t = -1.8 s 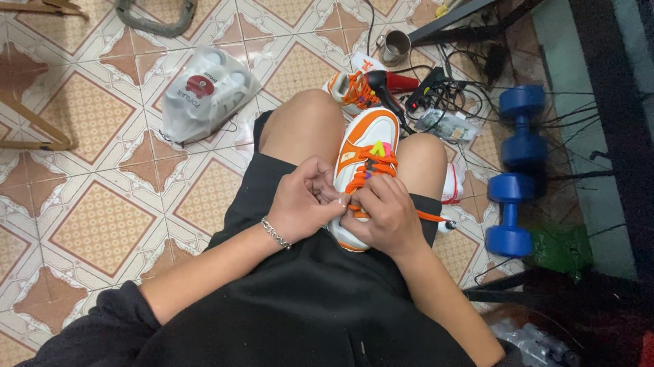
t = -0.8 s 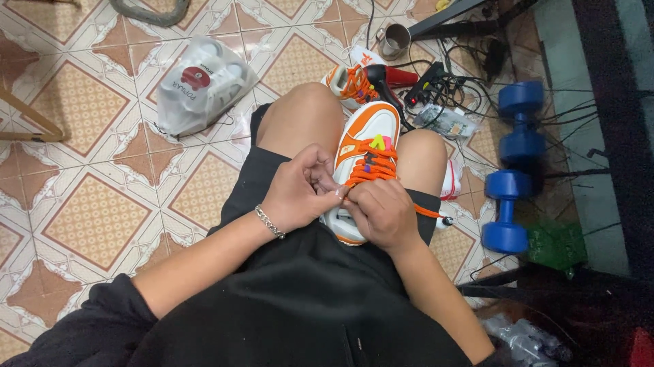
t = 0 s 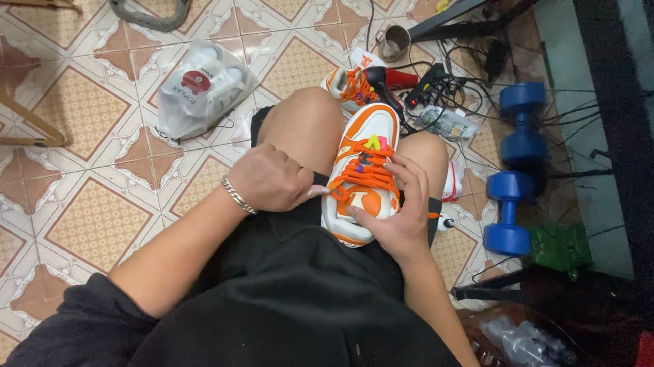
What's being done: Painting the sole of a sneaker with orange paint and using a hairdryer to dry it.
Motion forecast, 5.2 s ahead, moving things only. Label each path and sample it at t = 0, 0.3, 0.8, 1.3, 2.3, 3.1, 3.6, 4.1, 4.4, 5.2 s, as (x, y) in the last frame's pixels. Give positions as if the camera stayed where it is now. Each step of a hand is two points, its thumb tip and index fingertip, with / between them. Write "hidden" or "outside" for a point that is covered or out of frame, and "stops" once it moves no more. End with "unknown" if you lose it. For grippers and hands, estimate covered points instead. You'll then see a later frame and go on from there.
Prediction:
orange and white sneaker: (362, 173) (359, 174) (361, 170) (364, 174) (378, 171) (371, 170) (372, 172) (369, 173) (375, 170) (330, 164)
left hand: (321, 185)/(292, 179) (301, 180)/(276, 174) (278, 164)/(250, 159) (263, 152)/(235, 179) (317, 207)/(339, 207) (348, 188)/(353, 175) (347, 193)/(355, 210) (349, 202)/(359, 201) (351, 215)/(355, 218) (315, 196)/(325, 187)
right hand: (348, 207)/(386, 166) (347, 209)/(390, 167) (353, 209)/(397, 166) (440, 234)/(435, 250) (409, 229)/(415, 212) (379, 206)/(383, 219) (384, 187)/(384, 176) (376, 189)/(385, 178) (373, 192)/(391, 176) outside

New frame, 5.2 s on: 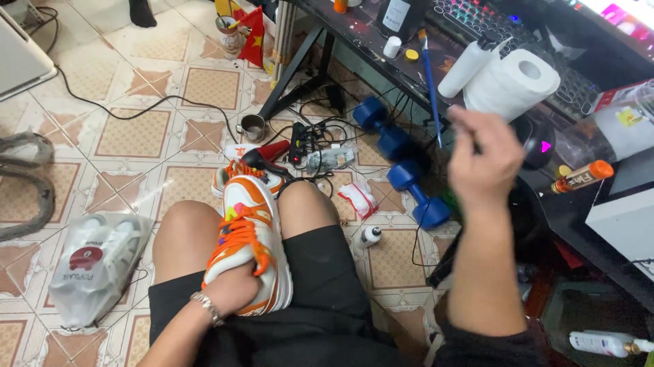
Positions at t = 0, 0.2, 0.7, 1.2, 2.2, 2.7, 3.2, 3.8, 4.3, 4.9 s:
orange and white sneaker: (250, 243) (244, 229) (247, 194) (241, 156) (236, 176) (233, 162) (239, 158) (252, 163) stops
long blue paintbrush: (431, 90) (431, 90) (447, 98) (413, 116) (368, 127) (460, 5) (474, 21) outside outside outside
left hand: (253, 276)/(260, 264) (237, 282)/(239, 280) (231, 265)/(237, 258) (206, 183)/(228, 174) (241, 181)/(232, 182) (242, 154)/(223, 162) (240, 171)/(229, 182) (243, 154)/(237, 171) stops
right hand: (463, 127)/(454, 111) (466, 135)/(444, 106) (480, 125)/(482, 112) (467, 167)/(468, 160) (381, 147)/(398, 149) (493, 64)/(466, 58) (459, 40)/(472, 40) (423, 42)/(442, 28) (418, 43)/(435, 27) (424, 41)/(442, 27)

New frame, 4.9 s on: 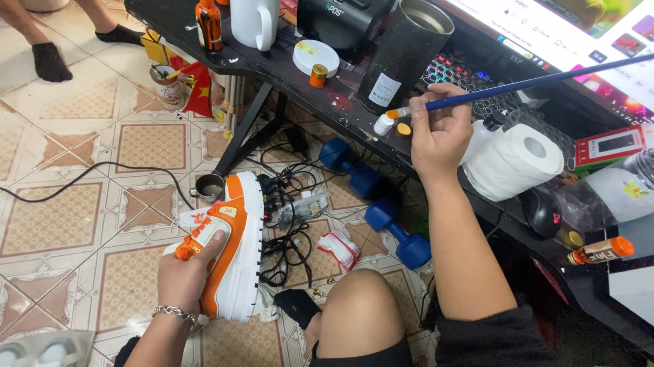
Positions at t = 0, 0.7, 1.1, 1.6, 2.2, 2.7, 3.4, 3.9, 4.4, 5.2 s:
orange and white sneaker: (228, 246) (226, 249) (228, 237) (229, 234) (222, 234) (230, 236) stops
long blue paintbrush: (519, 86) (509, 85) (480, 100) (383, 207) (365, 204) (372, 205) (371, 217) (365, 229) (358, 233) (371, 224)
left hand: (219, 238)/(212, 259) (220, 239)/(213, 260) (220, 229)/(213, 244) (227, 225)/(212, 242) (221, 230)/(203, 261) (226, 232)/(203, 269) (227, 234)/(206, 269) (224, 231)/(205, 265) (222, 232)/(205, 267) (220, 233)/(201, 269)
right hand: (413, 102)/(432, 88) (406, 104)/(430, 90) (425, 95)/(447, 89) (321, 195)/(341, 202) (309, 205)/(328, 209) (308, 200)/(326, 208) (302, 207)/(322, 215) (292, 212)/(313, 220) (290, 216)/(311, 223) (291, 221)/(311, 227)

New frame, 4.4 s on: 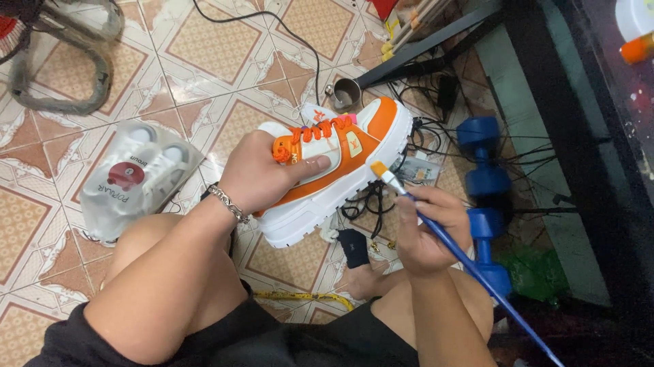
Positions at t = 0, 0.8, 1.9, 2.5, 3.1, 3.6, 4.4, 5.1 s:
long blue paintbrush: (465, 261) (490, 264) (486, 259) (497, 257) (504, 255) (499, 248) (497, 257) (502, 249)
left hand: (326, 159)/(290, 181) (323, 159)/(286, 181) (323, 162)/(283, 182) (320, 164)/(280, 184) stops
right hand: (401, 190)/(417, 212) (399, 195)/(415, 216) (402, 194)/(419, 215) (405, 194)/(422, 214) (412, 191)/(427, 211) (413, 183)/(425, 203) (404, 191)/(420, 210) (413, 181)/(426, 202)

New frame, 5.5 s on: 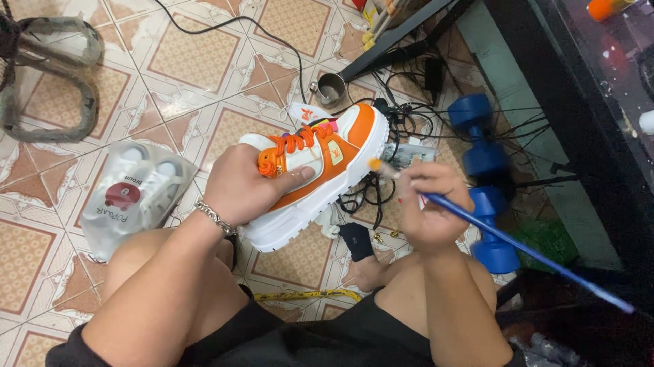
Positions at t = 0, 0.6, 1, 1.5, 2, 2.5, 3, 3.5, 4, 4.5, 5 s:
orange and white sneaker: (311, 174) (314, 175) (316, 176) (315, 165) (315, 139) (329, 162) (328, 170) (329, 170) (327, 172) (333, 155) (324, 149)
long blue paintbrush: (495, 233) (490, 236) (485, 239) (508, 233) (543, 250) outside outside outside outside outside (493, 233)
left hand: (309, 170)/(263, 194) (311, 171)/(265, 195) (312, 172)/(266, 196) (313, 174)/(269, 191) (324, 172)/(295, 161) (329, 182)/(311, 165) (328, 189)/(300, 186) (329, 187)/(295, 192) (328, 188)/(294, 190) (328, 171)/(301, 168) (325, 172)/(290, 178)
right hand: (394, 173)/(410, 192) (388, 178)/(405, 194) (388, 178)/(403, 195) (430, 162)/(442, 184) (496, 181)/(506, 202) outside outside outside outside outside (428, 187)/(447, 204)

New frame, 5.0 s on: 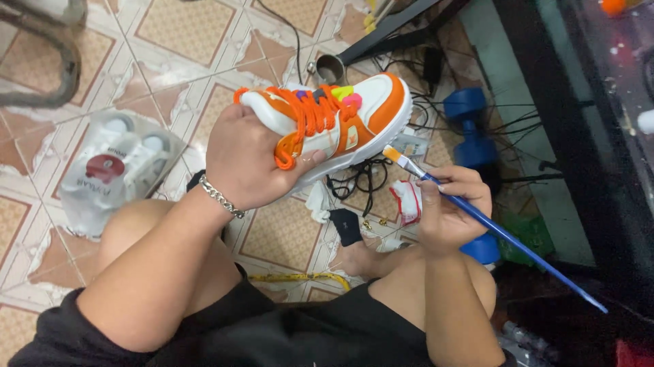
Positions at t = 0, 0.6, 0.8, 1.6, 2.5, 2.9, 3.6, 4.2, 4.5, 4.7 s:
long blue paintbrush: (490, 226) (489, 216) (487, 221) (478, 233) (479, 235) (478, 234) (481, 228) (482, 225) (479, 227) (479, 230)
left hand: (327, 152)/(286, 155) (315, 151)/(307, 128) (316, 150)/(307, 130) (319, 149)/(306, 127) (315, 150)/(305, 130) (315, 150)/(304, 133) (312, 153)/(305, 133) stops
right hand: (430, 175)/(446, 195) (425, 173)/(449, 181) (416, 176)/(440, 183) (408, 178)/(428, 187) (406, 173)/(425, 182) (409, 169)/(428, 180) (412, 167)/(430, 176) (411, 163)/(428, 173) (410, 165)/(426, 174) (406, 167)/(425, 176)

